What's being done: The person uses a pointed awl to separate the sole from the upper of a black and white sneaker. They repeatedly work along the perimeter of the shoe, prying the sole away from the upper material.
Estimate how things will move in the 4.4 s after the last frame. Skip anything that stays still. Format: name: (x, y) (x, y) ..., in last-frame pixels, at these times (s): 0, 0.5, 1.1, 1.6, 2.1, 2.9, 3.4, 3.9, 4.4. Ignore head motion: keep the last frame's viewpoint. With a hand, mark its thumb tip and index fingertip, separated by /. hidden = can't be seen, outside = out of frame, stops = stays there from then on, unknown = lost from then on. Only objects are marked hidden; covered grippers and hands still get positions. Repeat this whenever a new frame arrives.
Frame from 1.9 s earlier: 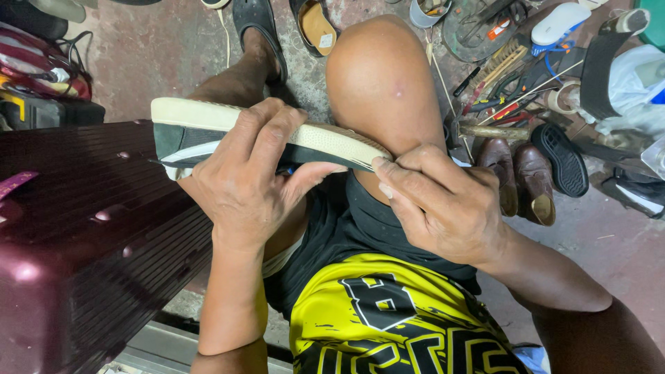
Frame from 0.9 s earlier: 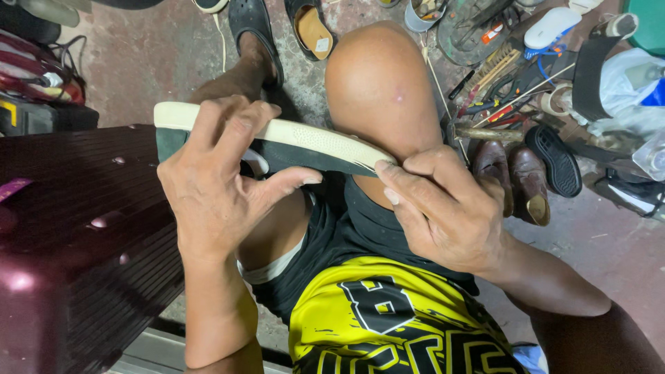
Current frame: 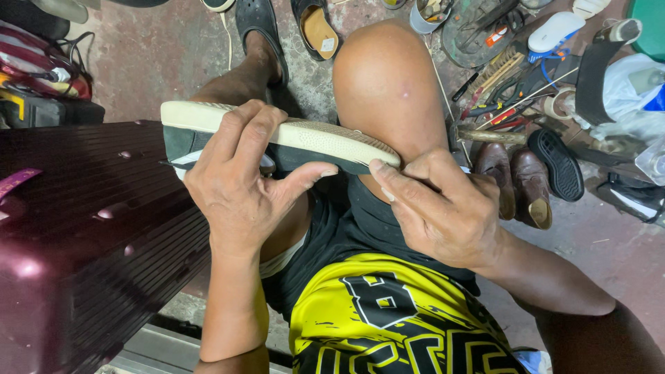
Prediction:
black and white sneaker: (281, 143) (279, 143) (278, 142) (276, 144) (271, 145) (274, 143) (267, 149) (241, 155) (264, 149)
left hand: (340, 164)/(277, 114) (340, 165)/(276, 117) (340, 165)/(276, 114) (337, 170)/(277, 114) (336, 166)/(274, 114) (336, 164)/(278, 113) (320, 183)/(261, 121) (246, 174)/(163, 119) (256, 173)/(176, 113)
right hand: (395, 188)/(377, 162) (389, 185)/(371, 163) (382, 186)/(364, 164) (395, 191)/(375, 164) (384, 185)/(369, 164) (375, 186)/(359, 162) (369, 183)/(370, 150) (362, 175)/(370, 146) (380, 184)/(371, 156)

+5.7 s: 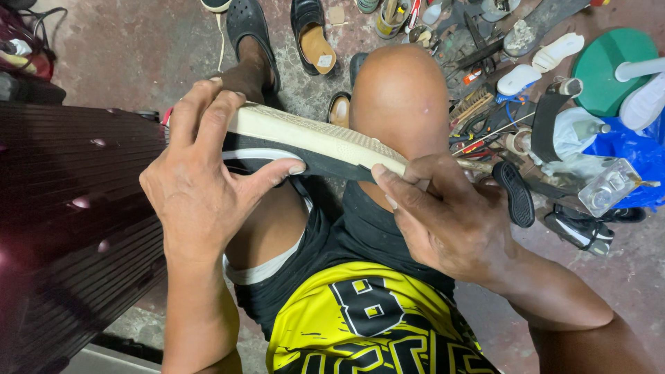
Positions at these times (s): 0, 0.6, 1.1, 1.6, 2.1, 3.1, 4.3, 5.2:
black and white sneaker: (296, 144) (294, 144) (291, 146) (292, 146) (292, 147) (292, 146) (274, 151) (281, 147)
left hand: (306, 163)/(234, 100) (310, 162)/(251, 104) (308, 163)/(246, 109) (308, 163)/(247, 108) (308, 164)/(245, 111) (307, 159)/(245, 112) (278, 168)/(218, 109) (280, 164)/(218, 108)
right hand: (400, 205)/(382, 172) (396, 199)/(377, 168) (391, 197)/(370, 168) (383, 200)/(365, 170) (369, 199)/(357, 170) (367, 197)/(354, 165) (383, 188)/(357, 172) (373, 184)/(352, 165)

